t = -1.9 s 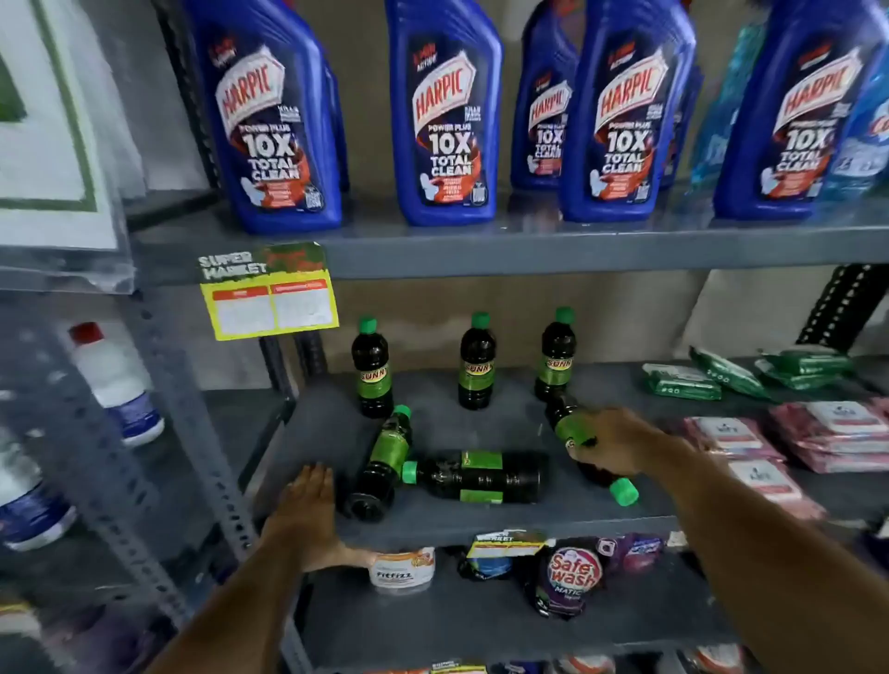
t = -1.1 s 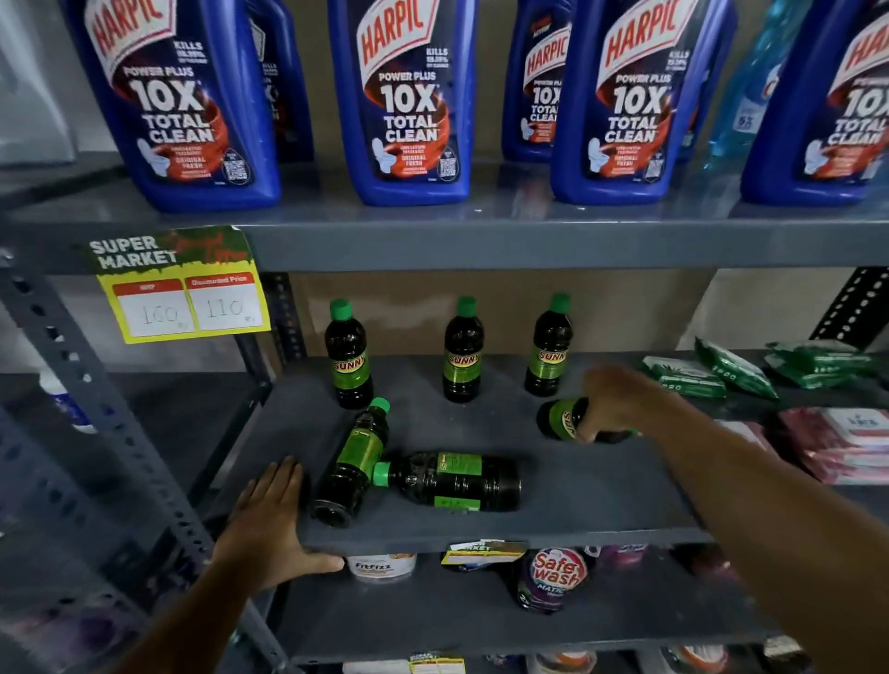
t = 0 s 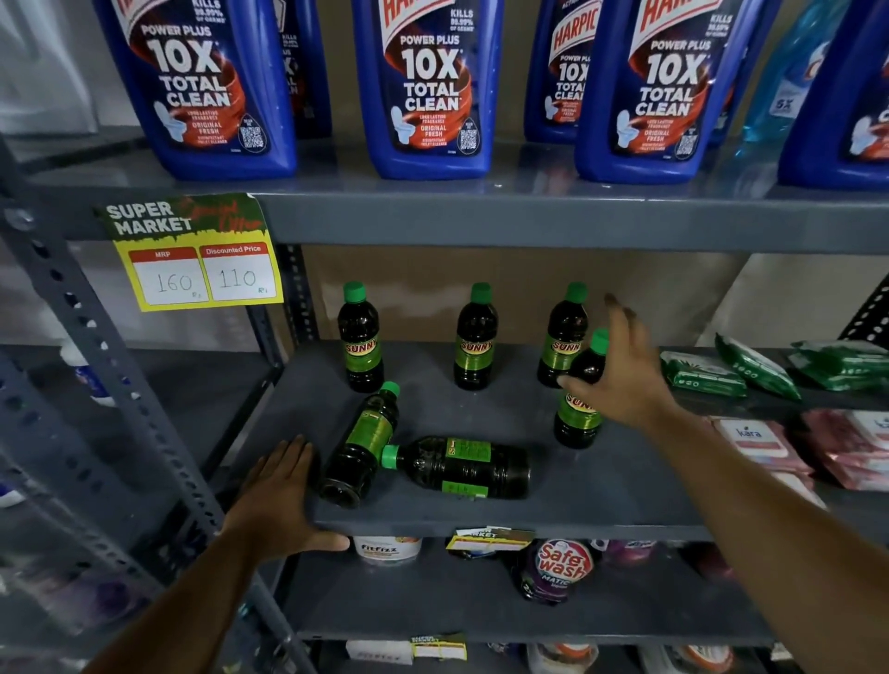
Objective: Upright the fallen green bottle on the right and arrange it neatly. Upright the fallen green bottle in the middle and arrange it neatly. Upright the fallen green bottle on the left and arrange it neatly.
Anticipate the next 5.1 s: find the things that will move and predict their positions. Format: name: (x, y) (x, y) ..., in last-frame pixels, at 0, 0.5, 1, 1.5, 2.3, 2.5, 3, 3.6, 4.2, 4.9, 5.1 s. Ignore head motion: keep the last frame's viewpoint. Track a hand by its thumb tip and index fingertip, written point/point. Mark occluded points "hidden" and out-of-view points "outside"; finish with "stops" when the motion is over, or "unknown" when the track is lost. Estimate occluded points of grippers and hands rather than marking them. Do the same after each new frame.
dark Sunny bottle with green cap and label: (464, 467) (453, 460) (473, 388) (476, 393) (477, 384) stops
dark Sunny bottle with green cap and label: (363, 445) (363, 445) (363, 445) (363, 445) (363, 445) (363, 445) (363, 445) (350, 448) (346, 395) stops
right hand: (566, 378)/(601, 304) (460, 495)/(456, 421) (451, 416)/(486, 377) (450, 424)/(493, 379) (444, 420)/(508, 379) (445, 424)/(510, 381) (451, 420)/(519, 381) (361, 437)/(398, 444) (363, 430)/(387, 385) (349, 433)/(373, 378) (351, 440)/(370, 381)

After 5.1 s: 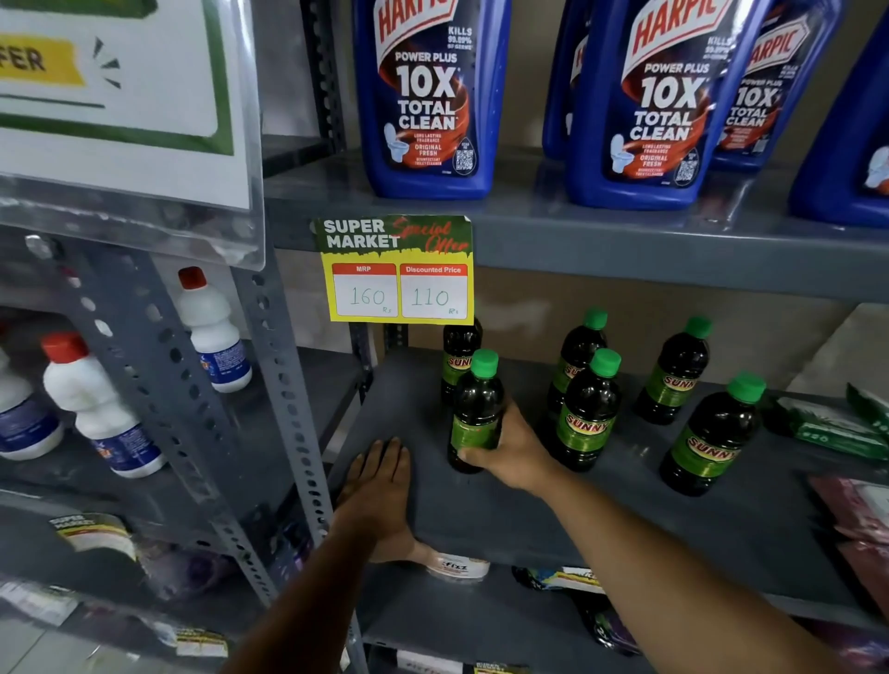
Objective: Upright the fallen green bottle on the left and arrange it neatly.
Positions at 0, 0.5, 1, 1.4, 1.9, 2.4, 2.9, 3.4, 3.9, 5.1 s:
dark Sunny bottle with green cap and label: (713, 439) (713, 439) (713, 439) (713, 439) (713, 439) (713, 439) (713, 439) (713, 439) (711, 437) (742, 501)
dark Sunny bottle with green cap and label: (588, 413) (588, 413) (588, 413) (588, 413) (588, 413) (585, 411) (592, 456) (593, 472) stops
dark Sunny bottle with green cap and label: (476, 416) (479, 414) (472, 415) (454, 459) (450, 464) stops
right hand: (455, 456)/(475, 397) (460, 460)/(486, 415) (463, 462)/(482, 417) (445, 510)/(462, 457) (443, 514)/(462, 458) (550, 436)/(614, 400) (565, 490)/(596, 453) (581, 501)/(634, 451) (679, 449)/(728, 438) (693, 542)/(733, 504)

